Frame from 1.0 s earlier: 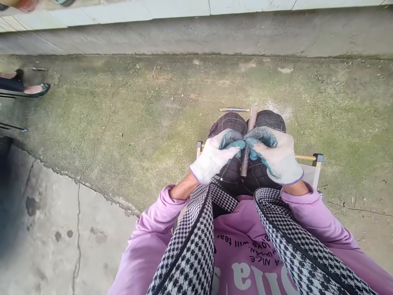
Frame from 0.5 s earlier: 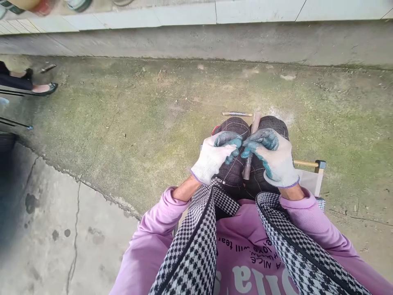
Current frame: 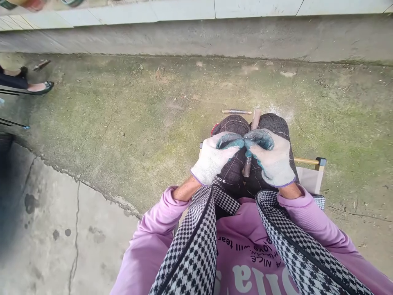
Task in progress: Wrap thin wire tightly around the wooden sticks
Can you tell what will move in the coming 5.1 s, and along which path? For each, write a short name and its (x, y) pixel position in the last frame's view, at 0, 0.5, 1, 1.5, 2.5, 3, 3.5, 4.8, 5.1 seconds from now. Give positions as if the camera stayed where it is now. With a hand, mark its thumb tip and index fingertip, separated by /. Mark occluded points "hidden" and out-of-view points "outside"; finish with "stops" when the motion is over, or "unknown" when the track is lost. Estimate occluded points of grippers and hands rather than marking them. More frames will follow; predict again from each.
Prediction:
thin wire: (246, 146) (241, 144) (237, 140) (241, 145) (239, 145) (243, 149) (242, 146) (244, 155) (243, 156)
left hand: (242, 145)/(241, 142) (240, 139)/(236, 146) (233, 133)/(231, 142) (240, 141)/(237, 146) (245, 138)/(241, 151) (244, 149)/(240, 154) (235, 148)/(234, 153) (238, 153)/(235, 157) (239, 157)/(234, 162)
right hand: (244, 142)/(243, 140) (244, 145)/(237, 140) (240, 146)/(231, 142) (234, 144)/(239, 135) (233, 145)/(240, 137) (241, 147)/(235, 138) (241, 146)/(242, 142) (238, 148)/(244, 154) (238, 158)/(244, 159)

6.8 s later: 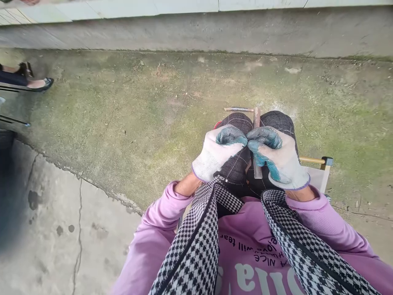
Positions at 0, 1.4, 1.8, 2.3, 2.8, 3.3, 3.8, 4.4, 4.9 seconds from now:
thin wire: (249, 143) (250, 146) (250, 152) (250, 149) (250, 151) (250, 150) (251, 152) stops
left hand: (245, 142)/(240, 143) (242, 143)/(241, 136) (242, 143)/(243, 137) (242, 142)/(243, 140) (245, 146)/(244, 139) (241, 150)/(246, 144) (244, 144)/(239, 153) (240, 147)/(239, 157) (249, 163)/(244, 162)
right hand: (244, 142)/(249, 138) (250, 137)/(249, 139) (248, 141)/(243, 136) (249, 143)/(244, 139) (247, 144)/(248, 140) (249, 146)/(247, 142) (252, 149)/(247, 152) (258, 156)/(250, 159) (248, 152)/(255, 161)

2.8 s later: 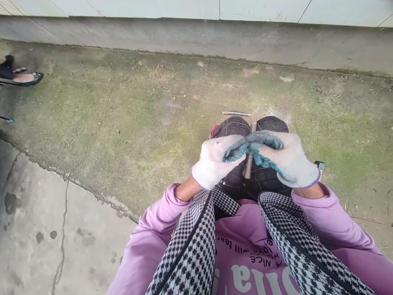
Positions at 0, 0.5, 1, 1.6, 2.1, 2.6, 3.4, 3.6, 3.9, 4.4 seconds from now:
thin wire: (249, 154) (250, 154) (250, 156) (251, 158) (252, 157) (253, 159) (251, 163) (256, 157) (248, 162) (252, 164)
left hand: (245, 149)/(244, 143) (241, 153)/(245, 147) (243, 148)/(238, 156) (239, 150)/(238, 160) (248, 166)/(243, 165) (239, 169)/(253, 168) (246, 167)/(243, 170) (243, 167)/(247, 172) (243, 168)/(241, 169) (235, 171)/(247, 171)
right hand: (247, 147)/(248, 143) (249, 149)/(247, 145) (252, 153)/(246, 155) (257, 159)/(249, 162) (249, 155)/(254, 164) (250, 172)/(257, 169) (252, 170)/(260, 175) (254, 167)/(255, 172) (249, 165)/(248, 169) (252, 163)/(255, 178)

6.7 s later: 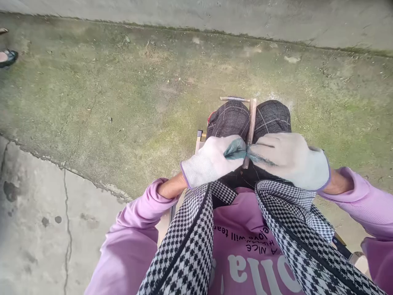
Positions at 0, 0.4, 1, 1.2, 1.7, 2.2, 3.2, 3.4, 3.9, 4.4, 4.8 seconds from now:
left hand: (241, 156)/(240, 156) (246, 160)/(244, 161) (244, 155)/(246, 155) (243, 150)/(248, 156) (242, 146)/(244, 155) (246, 152)/(249, 153) (250, 153)/(246, 155) (247, 153)/(245, 156) (241, 155)/(243, 148) (247, 148)/(228, 156) (241, 155)/(244, 149)
right hand: (253, 155)/(253, 162) (257, 147)/(244, 145) (256, 155)/(253, 160) (256, 155)/(256, 158) (254, 153)/(249, 151) (254, 151)/(250, 149) (254, 145)/(252, 145) (254, 149)/(249, 147) (252, 152)/(257, 160) (256, 157)/(254, 159) (252, 153)/(247, 153)

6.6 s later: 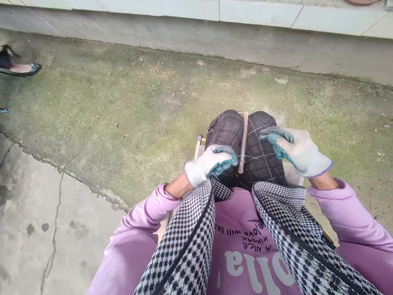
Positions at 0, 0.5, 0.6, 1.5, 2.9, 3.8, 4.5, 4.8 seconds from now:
thick wooden stick wrapped with wire: (243, 143) (242, 140) (241, 145) (282, 29) (214, 26) (253, 44) (216, 36) (221, 45)
thin wire: (242, 157) (238, 156) (238, 158) (263, 33) (227, 30) (250, 46) (236, 27) (237, 44)
left hand: (236, 160)/(233, 164) (235, 179)/(235, 181) (234, 179)/(233, 181) (248, 94)/(251, 95) (230, 40)/(228, 41) (253, 39)/(248, 61) (215, 28)/(218, 38) (227, 33)/(232, 36)
right hand: (261, 141)/(254, 140) (245, 127)/(249, 115) (244, 116)/(247, 103) (325, 6)/(338, 10) (240, 43)/(232, 65) (242, 61)/(240, 53) (254, 39)/(255, 50) (251, 67)/(247, 76)

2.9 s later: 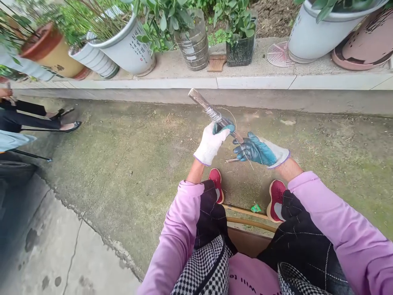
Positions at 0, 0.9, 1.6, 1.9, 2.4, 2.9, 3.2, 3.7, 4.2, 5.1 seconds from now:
thick wooden stick wrapped with wire: (216, 116) (255, 133) (218, 125) (223, 127) (226, 125) (238, 130) (240, 129) (232, 120) (249, 136) (259, 125)
thin wire: (228, 120) (252, 136) (236, 123) (239, 127) (244, 123) (263, 124) (238, 122) (232, 116) (250, 125) (253, 118)
left hand: (232, 128)/(230, 126) (254, 147)/(251, 152) (217, 119)/(220, 131) (229, 122)/(233, 120) (232, 123)/(227, 115) (239, 126)/(238, 116) (242, 125)/(242, 117) (239, 127)/(233, 114) (243, 125)/(239, 119) (253, 138)/(251, 139)
right hand: (242, 133)/(236, 145) (246, 141)/(243, 133) (256, 138)/(258, 141) (256, 148)/(253, 153) (271, 127)/(269, 122) (323, 104)/(322, 103) (276, 105)/(268, 112) (241, 137)/(247, 135) (242, 147)/(245, 142) (258, 132)/(260, 133)

